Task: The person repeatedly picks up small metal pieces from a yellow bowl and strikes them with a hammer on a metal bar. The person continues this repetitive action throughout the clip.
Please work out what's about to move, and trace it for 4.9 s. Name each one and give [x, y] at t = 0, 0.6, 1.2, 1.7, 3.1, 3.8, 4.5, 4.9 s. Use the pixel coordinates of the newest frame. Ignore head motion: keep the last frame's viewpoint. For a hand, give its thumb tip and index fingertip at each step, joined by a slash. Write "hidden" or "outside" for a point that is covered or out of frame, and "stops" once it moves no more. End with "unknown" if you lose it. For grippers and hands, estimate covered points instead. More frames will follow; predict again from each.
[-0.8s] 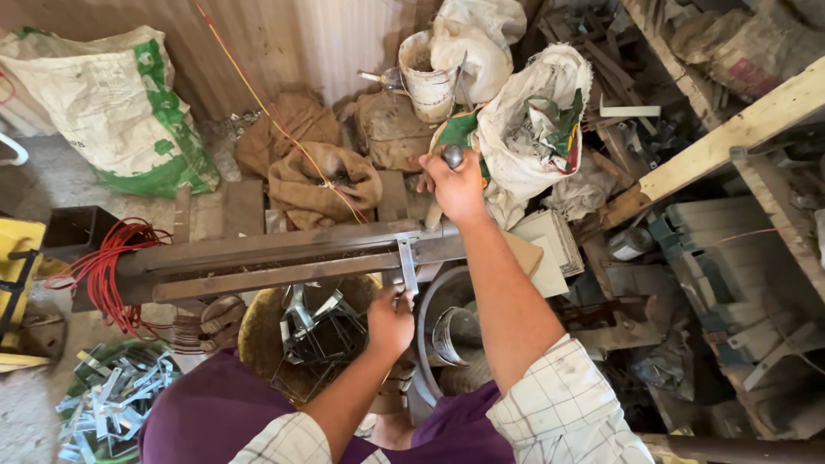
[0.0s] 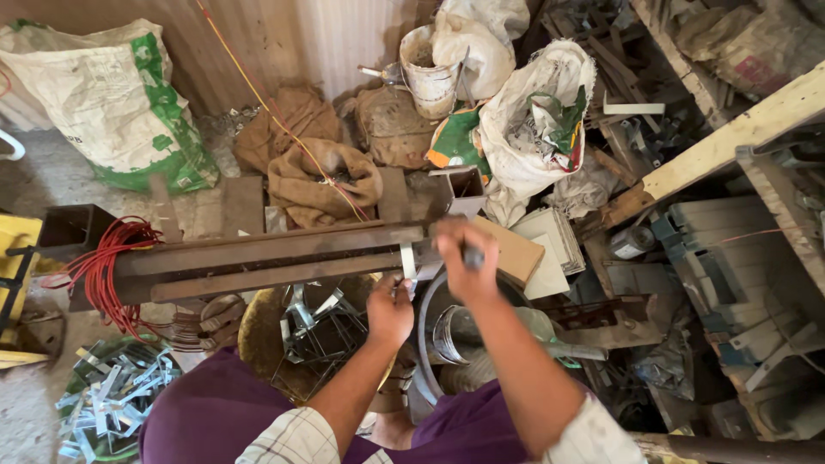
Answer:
hammer: [455, 250] [450, 260] [451, 186] [459, 187] [449, 184] [446, 186] [452, 198] [453, 285]
bent silver metal bracket: [407, 263] [422, 284] hidden hidden hidden hidden hidden hidden
left hand: [405, 282]/[407, 282] [430, 301]/[425, 299] outside [321, 359]/[320, 354] [419, 297]/[414, 299] [425, 292]/[417, 294] [420, 288]/[415, 290] [417, 286]/[415, 285]
right hand: [443, 237]/[450, 238] [441, 253]/[447, 256] [432, 147]/[439, 162] [444, 145]/[446, 160] [431, 141]/[436, 158] [425, 144]/[434, 161] [435, 166]/[446, 182] [444, 306]/[453, 315]

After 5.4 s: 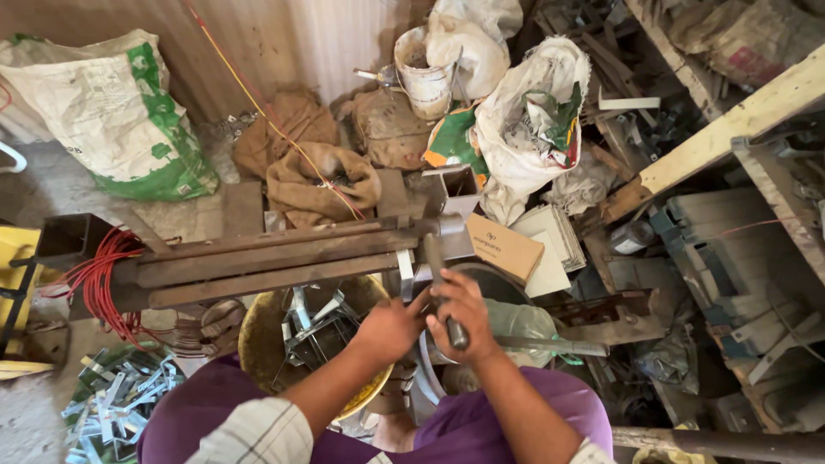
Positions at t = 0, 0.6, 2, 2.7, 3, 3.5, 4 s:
hammer: [441, 284] [446, 182] [446, 234] [452, 223] [458, 189] [448, 181] [453, 183]
bent silver metal bracket: [406, 272] [470, 342] [406, 261] [409, 284] [290, 328] hidden hidden
left hand: [421, 325]/[424, 301] [452, 366]/[446, 352] [406, 283]/[412, 280] [413, 287]/[412, 287] [289, 322]/[291, 325] [263, 384]/[245, 369] [326, 389]/[322, 375]
right hand: [431, 318]/[444, 320] [426, 156]/[430, 163] [435, 225]/[448, 229] [443, 197]/[445, 205] [453, 128]/[448, 142] [470, 117]/[452, 146] [474, 120]/[458, 148]

